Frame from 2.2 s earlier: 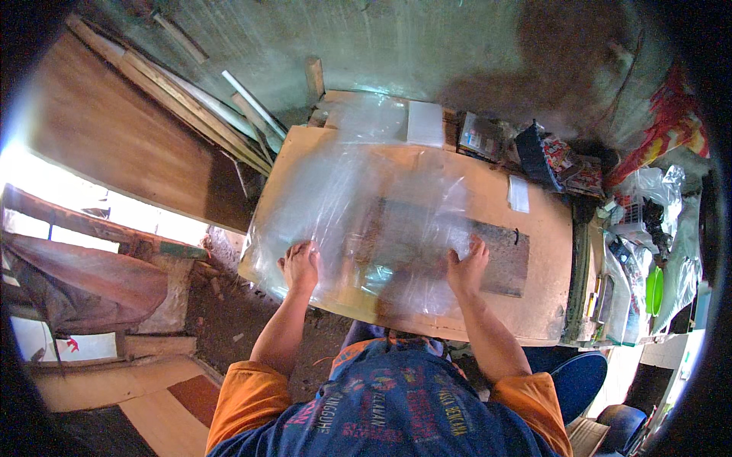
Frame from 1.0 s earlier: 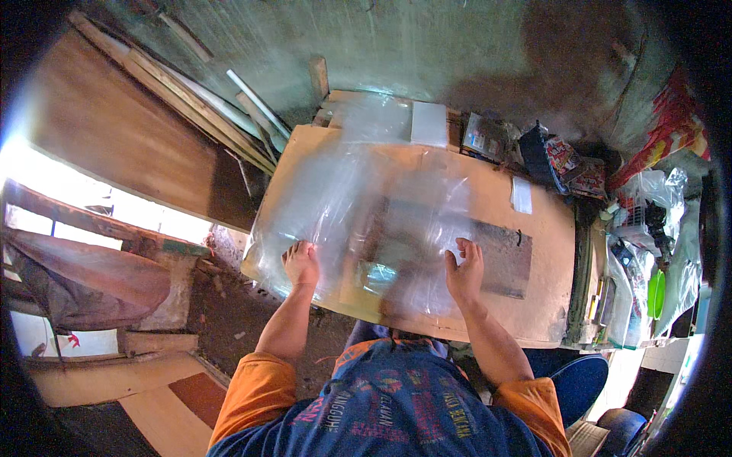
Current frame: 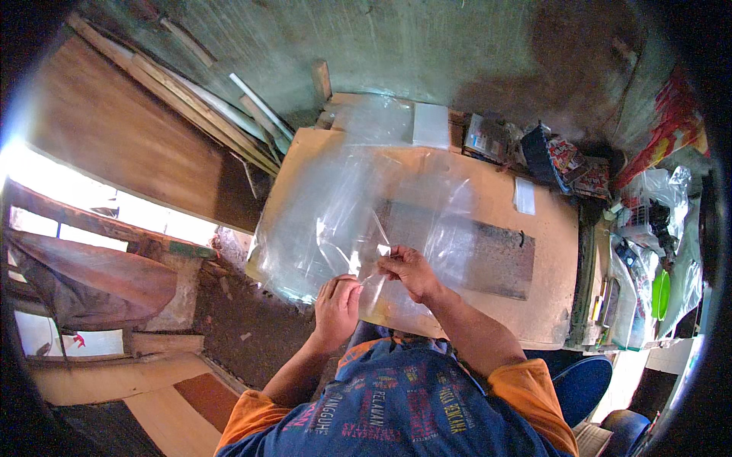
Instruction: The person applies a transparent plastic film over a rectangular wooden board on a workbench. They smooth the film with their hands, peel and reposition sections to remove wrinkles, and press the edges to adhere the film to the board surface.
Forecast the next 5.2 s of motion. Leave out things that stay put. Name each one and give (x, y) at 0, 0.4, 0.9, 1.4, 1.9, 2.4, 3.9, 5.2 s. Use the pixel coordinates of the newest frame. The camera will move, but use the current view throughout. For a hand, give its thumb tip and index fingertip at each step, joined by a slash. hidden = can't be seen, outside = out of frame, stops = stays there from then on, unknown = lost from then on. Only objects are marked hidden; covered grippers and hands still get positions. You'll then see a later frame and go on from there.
bundle of clear plastic sheets: (432, 240) (432, 240) (426, 238) (430, 239) (429, 238) (428, 239) (429, 287) (424, 267)
clear plastic sheet: (355, 234) (416, 240) hidden hidden hidden hidden hidden hidden
left hand: (359, 289)/(356, 286) (388, 293)/(382, 275) (398, 294)/(393, 266) (402, 282)/(394, 253) (401, 282)/(392, 253) (399, 283)/(392, 254) (384, 263)/(390, 259) (388, 293)/(378, 291)
right hand: (383, 256)/(381, 259) (450, 257)/(450, 261) (460, 270)/(475, 262) (461, 290)/(477, 287) (459, 291)/(473, 290) (458, 284)/(458, 292) (485, 308)/(474, 284) (466, 292)/(479, 291)

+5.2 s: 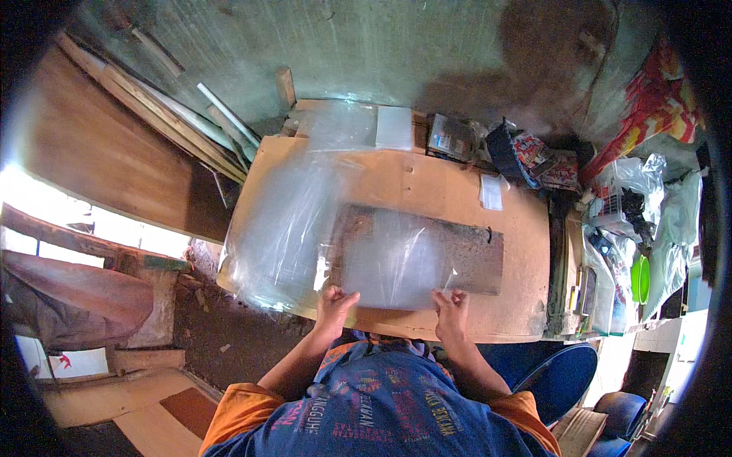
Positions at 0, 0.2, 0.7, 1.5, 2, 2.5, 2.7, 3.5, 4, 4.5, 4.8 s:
bundle of clear plastic sheets: (392, 268) (394, 267) (410, 237) (361, 125) (351, 124) stops
clear plastic sheet: hidden hidden hidden (281, 226) (281, 226) (283, 222) (286, 221) (359, 237) (387, 241) stops
clear plastic sheet: hidden hidden hidden hidden hidden hidden hidden hidden (285, 226) (289, 225) (300, 227)
left hand: (358, 296)/(348, 295) (363, 298)/(347, 281) (346, 294)/(347, 285) (332, 322)/(330, 314) (303, 262)/(293, 245) (298, 251)/(294, 248) (301, 252)/(296, 248) (355, 296)/(353, 291) (315, 271)/(304, 254) (291, 260)/(291, 258) (314, 272)/(313, 269)
right hand: (437, 291)/(450, 289) (428, 294)/(434, 291) (437, 262)/(442, 249) (382, 137)/(399, 142) (402, 268)/(403, 264) (394, 285)/(393, 279) (386, 288)/(385, 281) (388, 257)/(380, 261) (422, 254)/(429, 254) (428, 263)/(440, 252) (391, 267)/(385, 273)

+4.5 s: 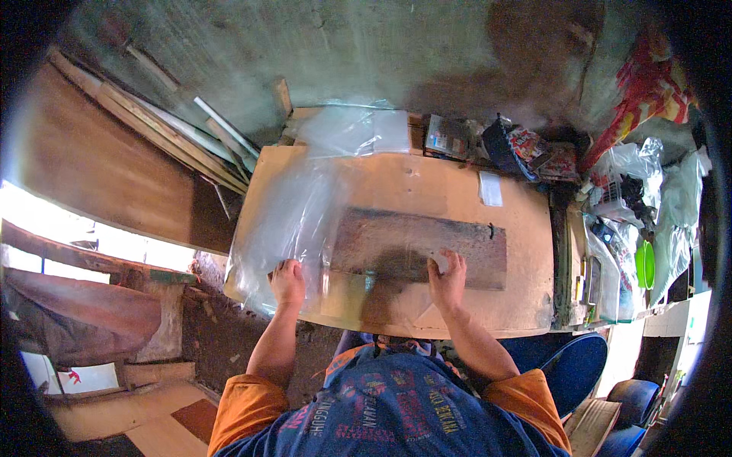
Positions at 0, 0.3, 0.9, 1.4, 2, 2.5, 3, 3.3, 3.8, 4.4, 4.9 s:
clear plastic sheet: (293, 232) (304, 233) (384, 245) (391, 246) (391, 246) hidden hidden hidden hidden hidden hidden
clear plastic sheet: hidden hidden (290, 234) (293, 233) (313, 231) (358, 246) (364, 256) (392, 253) (401, 255) (398, 255) (395, 251)
left hand: (296, 266)/(296, 265) (320, 277)/(319, 274) (380, 299)/(374, 282) (306, 273)/(298, 262) (316, 267)/(315, 266) (362, 297)/(359, 291) (348, 283)/(340, 269) (367, 273)/(368, 257) (368, 258)/(357, 233) (368, 277)/(353, 255) (311, 274)/(299, 257)
right hand: (432, 262)/(444, 251) (396, 268)/(390, 275) (422, 260)/(420, 264) (434, 266)/(453, 251) (400, 271)/(399, 274) (400, 266)/(398, 252) (392, 268)/(392, 239) (423, 267)/(431, 230) (434, 267)/(442, 239) (436, 288)/(450, 266) (439, 290)/(458, 261)

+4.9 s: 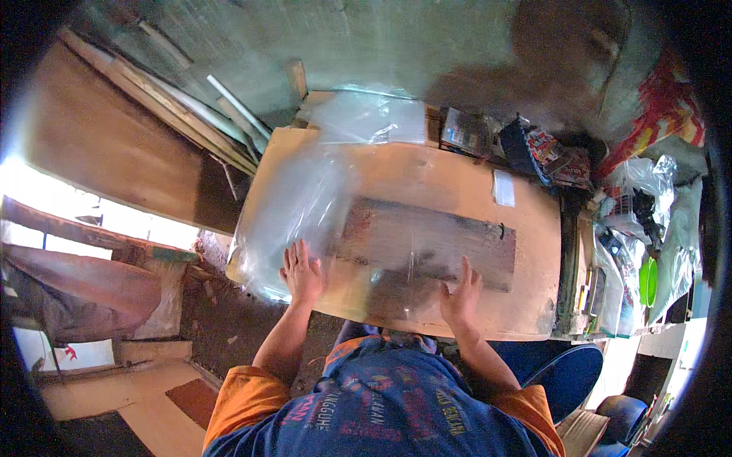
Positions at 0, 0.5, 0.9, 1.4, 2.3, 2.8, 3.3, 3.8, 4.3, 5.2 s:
clear plastic sheet: (295, 219) (302, 222) (353, 237) (404, 243) (406, 243) hidden hidden hidden hidden hidden
clear plastic sheet: hidden hidden hidden (295, 220) (310, 227) (379, 246) (403, 244) (405, 242) (405, 242) hidden
clear plastic sheet: hidden hidden hidden hidden hidden hidden (294, 220) (297, 220) (305, 221) (408, 243)
left hand: (316, 260)/(305, 242) (293, 248)/(293, 248) (347, 286)/(345, 279) (328, 270)/(316, 253) (329, 277)/(330, 270) (378, 299)/(373, 284) (333, 268)/(320, 252) (308, 256)/(307, 253) (313, 254)/(310, 252) (321, 267)/(309, 250)
right hand: (445, 286)/(467, 258) (422, 279)/(431, 264) (389, 258)/(374, 260) (431, 264)/(447, 253) (381, 267)/(381, 268) (398, 262)/(397, 262) (443, 265)/(443, 265) (445, 261)/(444, 266) (426, 258)/(435, 252) (440, 275)/(447, 271)

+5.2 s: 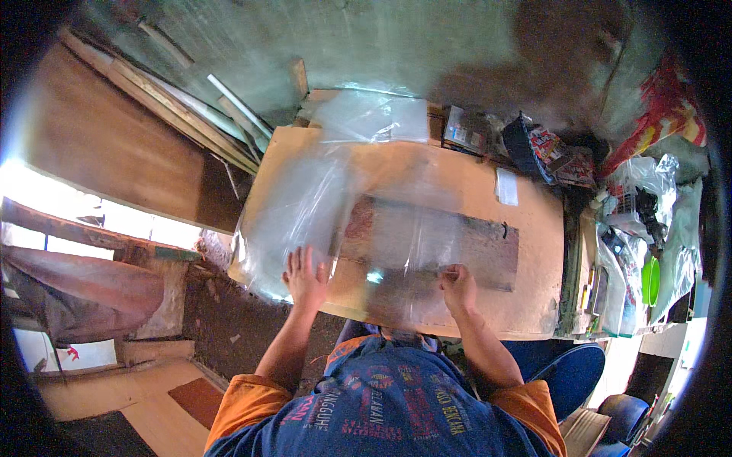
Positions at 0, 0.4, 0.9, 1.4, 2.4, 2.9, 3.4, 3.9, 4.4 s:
clear plastic sheet: (297, 219) (298, 219) (307, 222) (393, 247) (411, 243) hidden hidden hidden hidden
clear plastic sheet: hidden hidden hidden (295, 225) (306, 224) (379, 253) (410, 243) stops
clear plastic sheet: hidden hidden hidden hidden hidden hidden (296, 222) (295, 222) (320, 228)
left hand: (323, 267)/(310, 250) (304, 256)/(302, 254) (304, 259)/(301, 256) (368, 290)/(363, 280) (299, 262)/(298, 260) (377, 309)/(375, 301) (363, 285)/(356, 270) (306, 257)/(306, 254) (330, 272)/(329, 269)
right hand: (442, 274)/(449, 270) (445, 270)/(458, 259) (395, 267)/(395, 268) (413, 258)/(412, 260) (409, 270)/(409, 271) (403, 257)/(398, 248) (439, 255)/(451, 241) (448, 257)/(465, 238) (399, 266)/(393, 270)

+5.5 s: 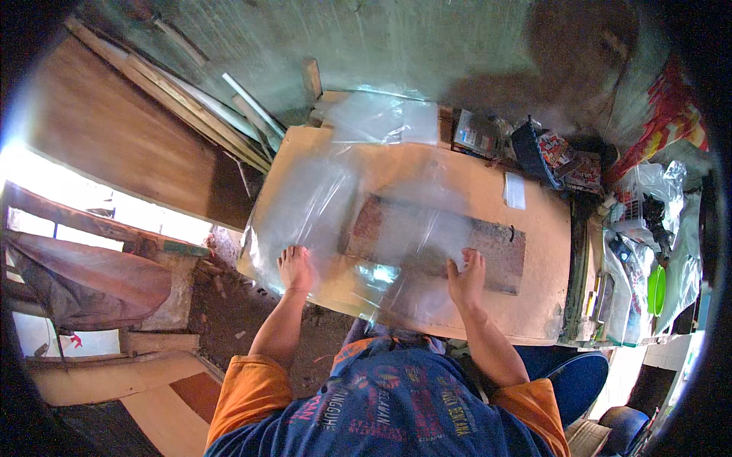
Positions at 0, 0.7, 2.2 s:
clear plastic sheet: (304, 218) (309, 214) (418, 242)
left hand: (307, 256)/(304, 251) (298, 241)/(297, 241) (390, 281)/(365, 250)
right hand: (451, 263)/(466, 253) (440, 257)/(449, 248) (450, 285)/(469, 280)

